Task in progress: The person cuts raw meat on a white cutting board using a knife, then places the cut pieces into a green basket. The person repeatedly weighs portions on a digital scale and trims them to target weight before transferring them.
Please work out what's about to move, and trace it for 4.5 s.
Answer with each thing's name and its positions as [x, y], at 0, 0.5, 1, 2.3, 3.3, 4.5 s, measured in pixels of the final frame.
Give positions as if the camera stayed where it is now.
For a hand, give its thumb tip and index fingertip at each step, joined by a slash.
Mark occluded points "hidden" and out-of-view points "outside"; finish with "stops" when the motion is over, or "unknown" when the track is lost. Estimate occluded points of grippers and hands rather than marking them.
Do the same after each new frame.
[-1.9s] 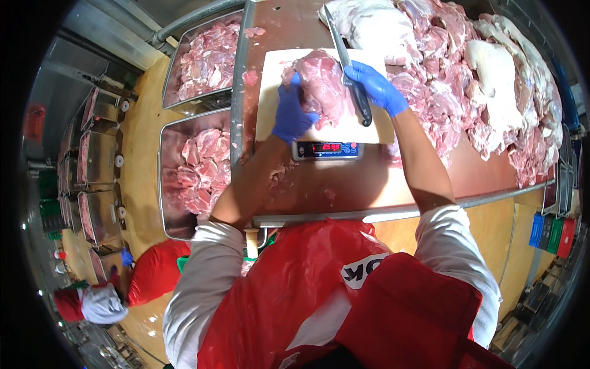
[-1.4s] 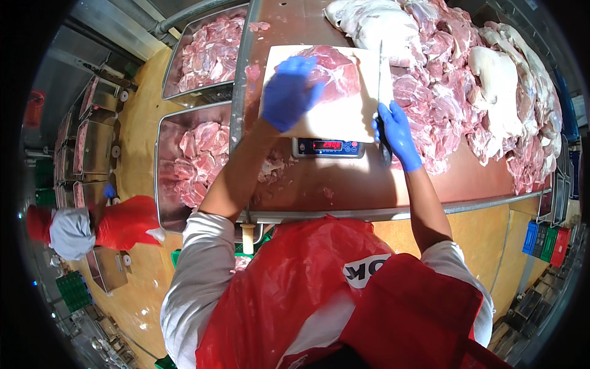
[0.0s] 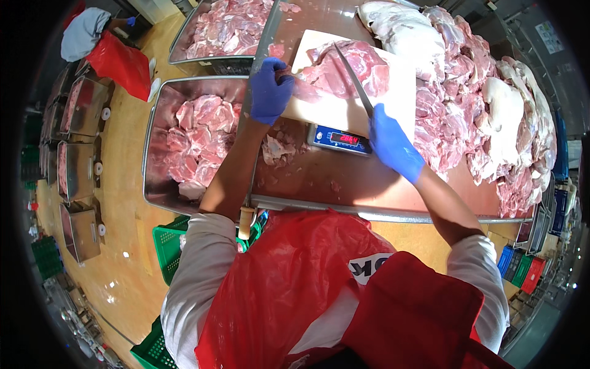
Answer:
black-handled knife: [363, 97] [372, 125] [323, 78] [399, 79] [383, 142] [340, 124]
round chunk of raw meat: [345, 71] [356, 70] [356, 70] [365, 76] [365, 81] [358, 87]
small fatty meat trimming: hidden hidden hidden hidden [328, 96] [322, 121]
left hand: [290, 75]/[283, 66] [277, 75]/[272, 69] [273, 88]/[270, 83] [361, 79]/[345, 64] [325, 95]/[318, 94] [325, 132]/[319, 134]
right hand: [372, 124]/[374, 117] [387, 145]/[388, 138] [338, 100]/[341, 97] [397, 71]/[392, 71] [393, 156]/[394, 150] [364, 149]/[362, 135]

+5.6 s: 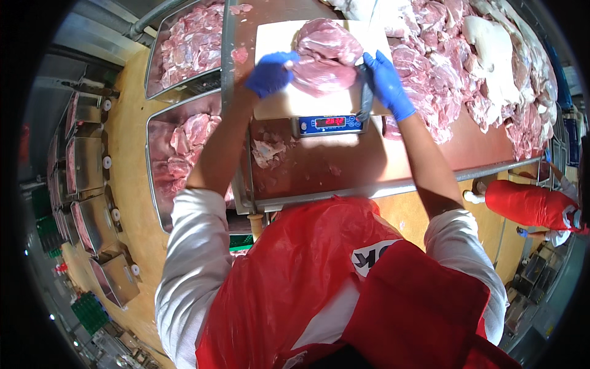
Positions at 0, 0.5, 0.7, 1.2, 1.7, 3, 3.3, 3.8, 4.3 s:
black-handled knife: [368, 65] [301, 71] [327, 96] [302, 87] [400, 112] [420, 95] [430, 98] [395, 81] [348, 63]
round chunk of raw meat: [325, 57] [321, 51] [321, 56] [325, 59] [325, 59] [325, 59] [325, 59] [342, 69] [337, 70]
small fatty meat trimming: [289, 65] [293, 93] [292, 94] [293, 101] hidden hidden hidden hidden hidden
left hand: [293, 73]/[299, 63] [303, 92]/[299, 92] [301, 94]/[296, 93] [282, 101]/[278, 98] [196, 34]/[196, 32] [297, 39]/[302, 30] [290, 2]/outside [341, 51]/[332, 41] [337, 60]/[331, 61]
right hand: [365, 53]/[358, 53] [322, 94]/[326, 87] [351, 115]/[349, 106] [327, 108]/[325, 103] [401, 132]/[400, 134] [422, 88]/[410, 87] [430, 89]/[422, 91] [393, 82]/[390, 86] [348, 65]/[348, 73]

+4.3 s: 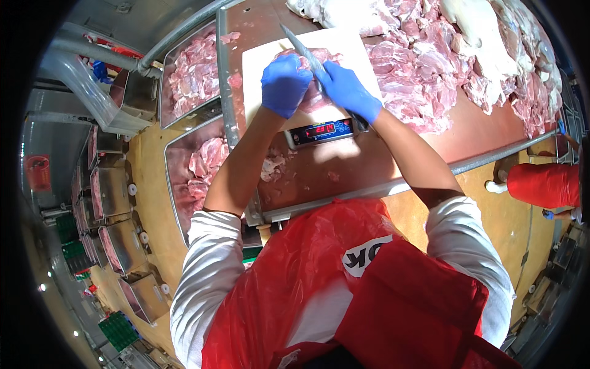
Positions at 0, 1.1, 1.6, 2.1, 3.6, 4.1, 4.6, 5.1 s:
black-handled knife: [319, 72] [417, 80] [364, 118] [205, 150] [470, 130] [474, 123] [481, 134] [484, 179]
round chunk of raw meat: [312, 81] [308, 76] [321, 103] [194, 184] hidden hidden hidden hidden
large slab of raw meat: [415, 90] [415, 90] [415, 90] [415, 90] [459, 113] [441, 127] [444, 126] [464, 128]
left hand: [305, 72]/[299, 74] [209, 14]/[214, 13] [304, 96]/[301, 83] [183, 178]/[180, 174] [427, 112]/[424, 97] [410, 148]/[401, 149] [450, 149]/[445, 127] [453, 146]/[448, 129]
right hand: [318, 74]/[324, 82] [417, 68]/[404, 73] [348, 85]/[339, 83] [214, 158]/[215, 164] [469, 131]/[464, 134] [473, 127]/[470, 132] [478, 132]/[477, 136] [480, 180]/[477, 184]

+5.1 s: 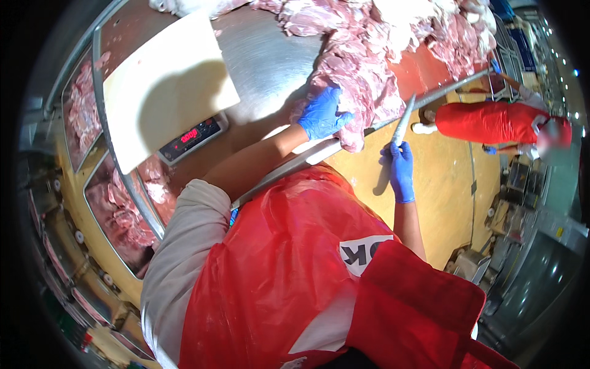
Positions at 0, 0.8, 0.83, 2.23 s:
black-handled knife: [398, 138] [349, 117] [346, 123] [331, 128]
large slab of raw meat: [355, 90] [370, 93] [369, 94] [354, 99]
left hand: [349, 111]/[341, 92] [331, 112]/[324, 116] [330, 112]/[325, 116] [304, 79]/[303, 86]
right hand: [393, 141]/[390, 145] [346, 126]/[350, 127] [344, 135]/[349, 135] [327, 137]/[331, 129]

